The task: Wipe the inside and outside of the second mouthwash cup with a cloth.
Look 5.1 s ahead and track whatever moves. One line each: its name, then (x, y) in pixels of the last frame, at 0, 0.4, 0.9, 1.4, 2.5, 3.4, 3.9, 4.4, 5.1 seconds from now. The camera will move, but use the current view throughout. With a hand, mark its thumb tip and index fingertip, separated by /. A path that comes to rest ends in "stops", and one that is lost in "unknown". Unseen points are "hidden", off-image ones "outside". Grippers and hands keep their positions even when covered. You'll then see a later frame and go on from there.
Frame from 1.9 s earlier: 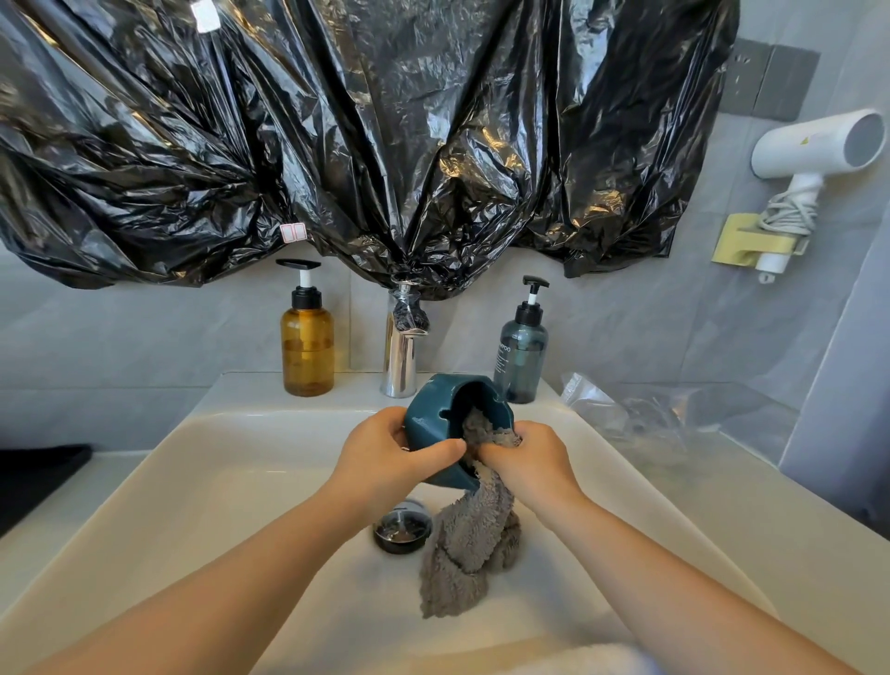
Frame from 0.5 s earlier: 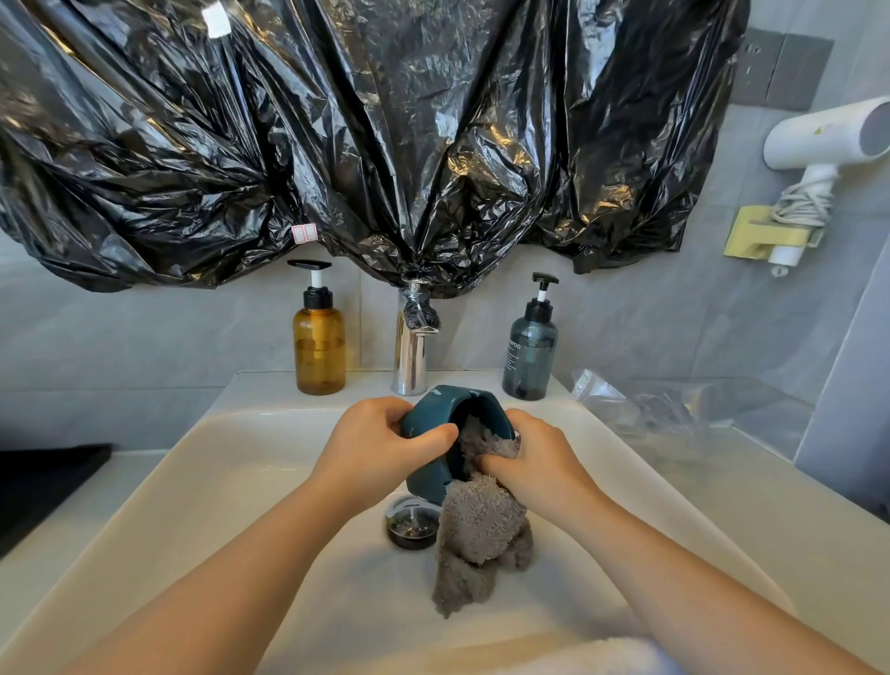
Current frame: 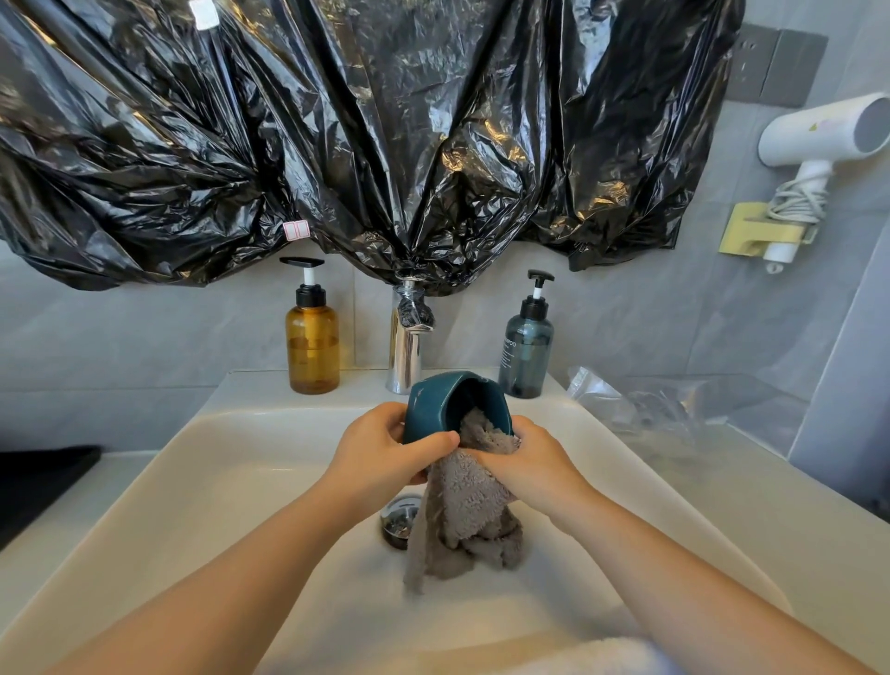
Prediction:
dark teal faceted cup: (455, 418) (449, 427) (439, 418) (460, 438) (453, 429) (458, 418) (460, 443) (467, 426) (458, 430)
gray cloth: (466, 504) (481, 511) (480, 496) (476, 519) (478, 517) (490, 515) (502, 516) (498, 518) (494, 517)
left hand: (453, 431)/(432, 413) (440, 427)/(431, 410) (429, 405)/(421, 402) (460, 425)/(451, 426) (451, 420)/(436, 411) (457, 426)/(437, 410) (459, 437)/(451, 413) (463, 440)/(466, 396) (455, 443)/(447, 416)
right hand: (451, 440)/(473, 426) (468, 458)/(484, 456) (459, 435)/(496, 390) (462, 472)/(487, 425) (443, 470)/(464, 413) (462, 445)/(491, 413) (493, 435)/(491, 405) (488, 438)/(492, 421) (483, 434)/(486, 404)

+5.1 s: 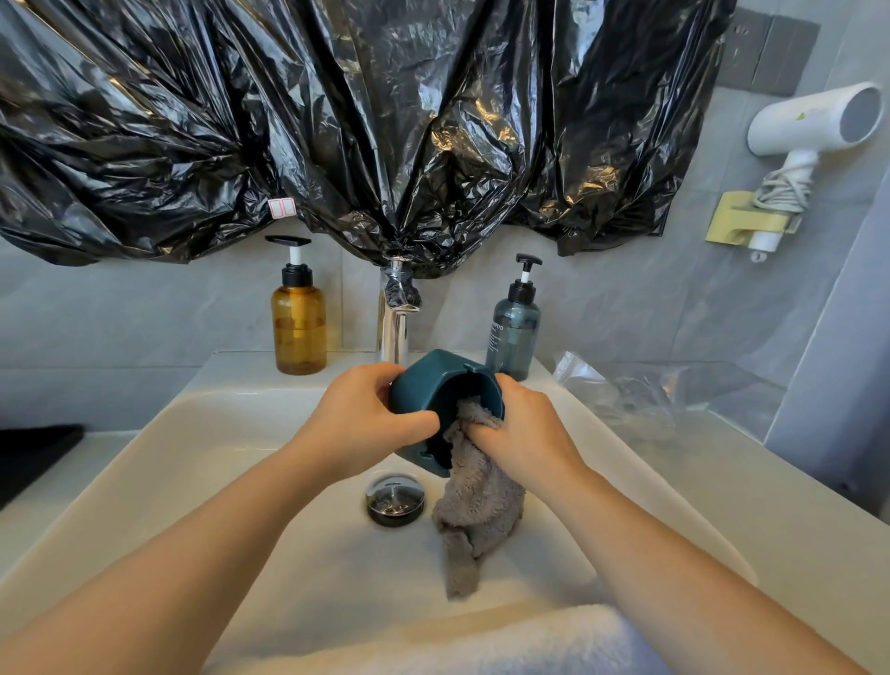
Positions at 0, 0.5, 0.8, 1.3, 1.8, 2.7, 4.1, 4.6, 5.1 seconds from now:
dark teal faceted cup: (442, 409) (442, 429) (454, 410) (446, 426) (431, 446) (410, 441) (416, 423) (410, 417) (414, 424)
gray cloth: (477, 494) (480, 501) (479, 502) (479, 503) (480, 505) (474, 489) (470, 467) (463, 480) (462, 504)
left hand: (439, 421)/(432, 396) (449, 424)/(433, 410) (449, 417)/(423, 391) (452, 436)/(426, 385) (447, 417)/(440, 385) (415, 385)/(396, 413) (402, 377)/(396, 406) stops
right hand: (468, 415)/(471, 385) (475, 420)/(469, 423) (482, 413)/(476, 418) (478, 416)/(468, 402) (469, 422)/(455, 398) (480, 380)/(487, 389) (409, 472)/(393, 399) (408, 465)/(418, 433) (395, 470)/(427, 427)

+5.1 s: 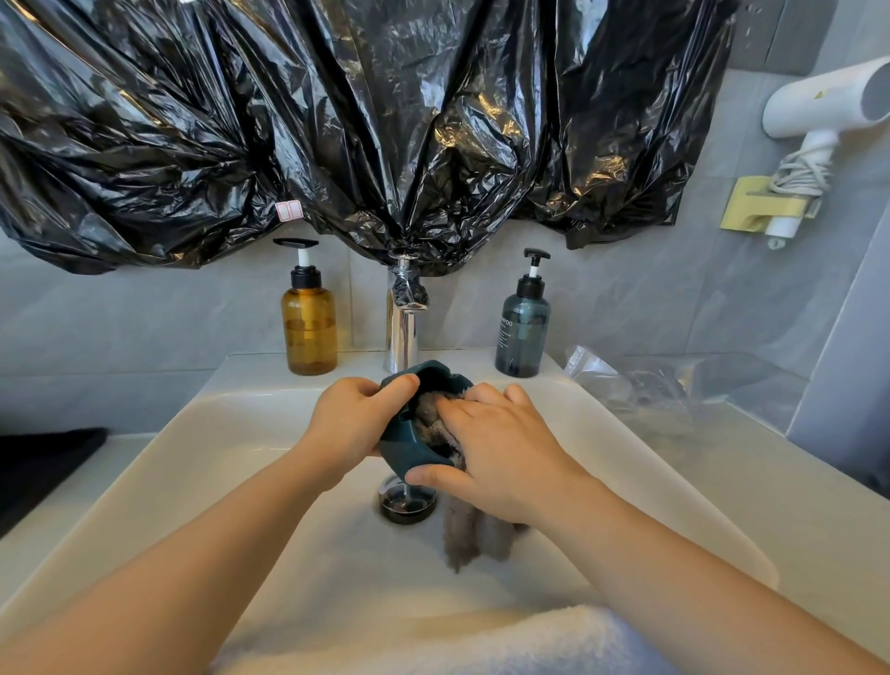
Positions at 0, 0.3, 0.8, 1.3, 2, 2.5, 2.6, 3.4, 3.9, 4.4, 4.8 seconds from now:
dark teal faceted cup: (424, 422) (420, 420) (407, 402) (447, 408) (439, 440) (400, 432) (397, 431) (412, 424) (416, 434) (418, 448) (415, 447)
gray cloth: (473, 501) (466, 508) (524, 479) (527, 513) (527, 513) (522, 499) (519, 499) (502, 448) (483, 459) (483, 464) (481, 456)
left hand: (411, 372)/(405, 402) (404, 372)/(397, 403) (373, 360)/(370, 378) (413, 376)/(426, 393) (445, 403)/(443, 423) (401, 377)/(408, 396) (402, 380)/(410, 396) (412, 386)/(418, 393) (423, 403)/(434, 411) (437, 417)/(447, 422) (428, 410)/(439, 418)
right hand: (405, 468)/(437, 425) (400, 474)/(434, 463) (492, 393)/(507, 414) (477, 382)/(460, 393) (487, 378)/(469, 415) (515, 447)/(540, 470) (514, 462)/(542, 485) (499, 370)/(492, 387) (477, 370)/(474, 372) (450, 404)/(441, 389) (455, 399)/(444, 381)

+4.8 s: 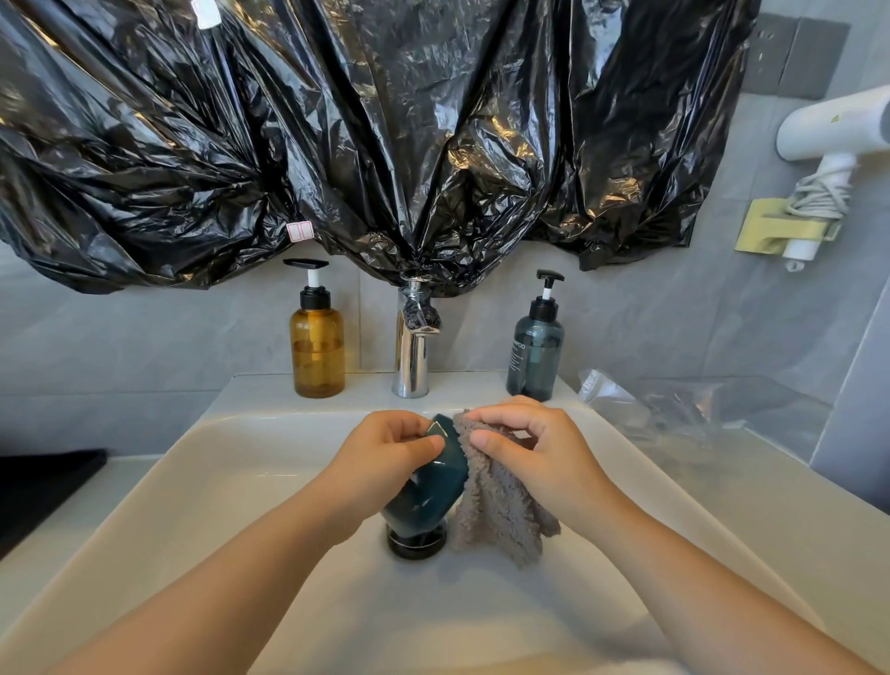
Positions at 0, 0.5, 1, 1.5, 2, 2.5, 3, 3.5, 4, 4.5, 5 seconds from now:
dark teal faceted cup: (427, 479) (442, 468) (448, 463) (440, 470) (451, 470) (438, 490) (441, 486) (448, 475) (427, 487) (436, 480) (432, 491)
gray cloth: (501, 494) (508, 479) (518, 481) (508, 484) (520, 484) (509, 497) (506, 487) (518, 490) (497, 498) (500, 490) (505, 495)
left hand: (440, 439)/(451, 448) (448, 446)/(459, 445) (443, 449)/(460, 443) (454, 434)/(465, 448) (467, 448)/(481, 456) (469, 435)/(478, 455) (465, 463)/(471, 470) (458, 454)/(470, 455) (451, 449)/(458, 463) (461, 454)/(465, 461) (456, 456)/(466, 459)
right hand: (469, 429)/(458, 410) (492, 404)/(473, 395) (504, 403)/(487, 397) (487, 406)/(473, 395) (490, 398)/(474, 392) (486, 415)/(465, 413) (474, 426)/(457, 411) (498, 409)/(478, 406) (472, 429)/(454, 416) (475, 419)/(457, 407) (482, 419)/(462, 413)

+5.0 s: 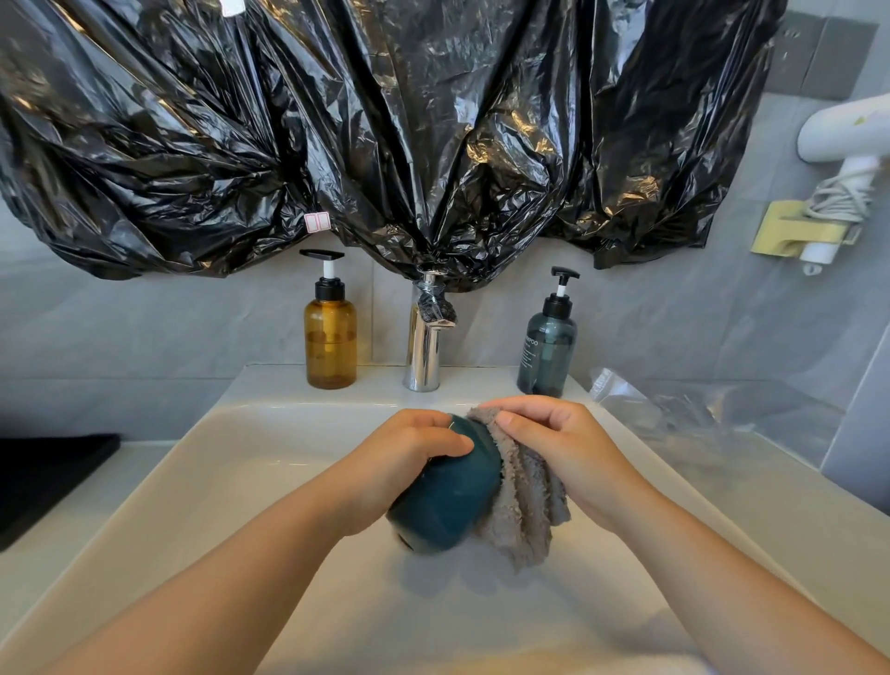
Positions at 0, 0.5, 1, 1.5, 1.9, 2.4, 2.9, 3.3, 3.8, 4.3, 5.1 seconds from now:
dark teal faceted cup: (446, 483) (448, 490) (447, 486) (442, 477) (457, 467) (470, 457) (457, 472) (468, 442) (441, 458) (456, 447) (460, 455)
gray cloth: (523, 488) (520, 490) (522, 496) (521, 487) (529, 481) (535, 483) (528, 482) (529, 472) (507, 484) (525, 469) (525, 477)
left hand: (471, 449)/(481, 453) (473, 467)/(491, 463) (469, 462)/(484, 459) (477, 443)/(477, 448) (470, 440)/(482, 450) (478, 441)/(491, 450) (484, 437)/(491, 443) (475, 432)/(490, 437) (464, 415)/(472, 434) (466, 425)/(478, 428) (468, 458)/(480, 436)
right hand: (497, 413)/(477, 406) (479, 422)/(465, 404) (487, 420)/(472, 404) (498, 414)/(481, 404) (509, 411)/(495, 399) (519, 395)/(496, 387) (504, 408)/(485, 398) (518, 386)/(498, 373) (499, 408)/(482, 393) (509, 399)/(495, 382) (505, 406)/(487, 385)

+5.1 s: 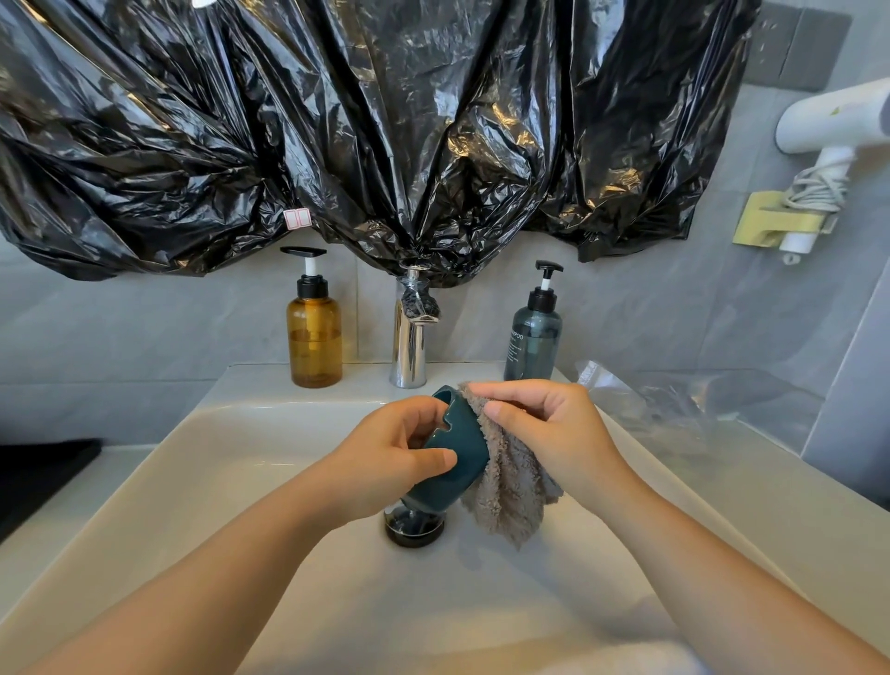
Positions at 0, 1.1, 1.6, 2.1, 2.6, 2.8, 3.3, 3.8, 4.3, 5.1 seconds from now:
dark teal faceted cup: (445, 450) (432, 442) (432, 457) (430, 460) (440, 452) (435, 460) (440, 448) (435, 450) (415, 444) (417, 450)
gray cloth: (509, 470) (513, 464) (503, 478) (504, 479) (507, 481) (497, 467) (511, 466) (501, 467) (530, 512) (471, 446)
left hand: (452, 453)/(464, 430) (435, 412)/(453, 423) (448, 431)/(461, 440) (454, 419)/(452, 438) (449, 425)/(466, 434) (452, 440)/(462, 451) (441, 413)/(454, 426) (436, 414)/(446, 431) (411, 377)/(416, 398) (406, 362)/(432, 402)
right hand: (489, 400)/(470, 379) (511, 385)/(494, 375) (479, 398)/(455, 389) (485, 408)/(459, 392) (495, 403)/(466, 386) (478, 417)/(443, 375) (502, 395)/(487, 389) (497, 387)/(476, 382) (529, 498)/(559, 480) (449, 387)/(455, 367)

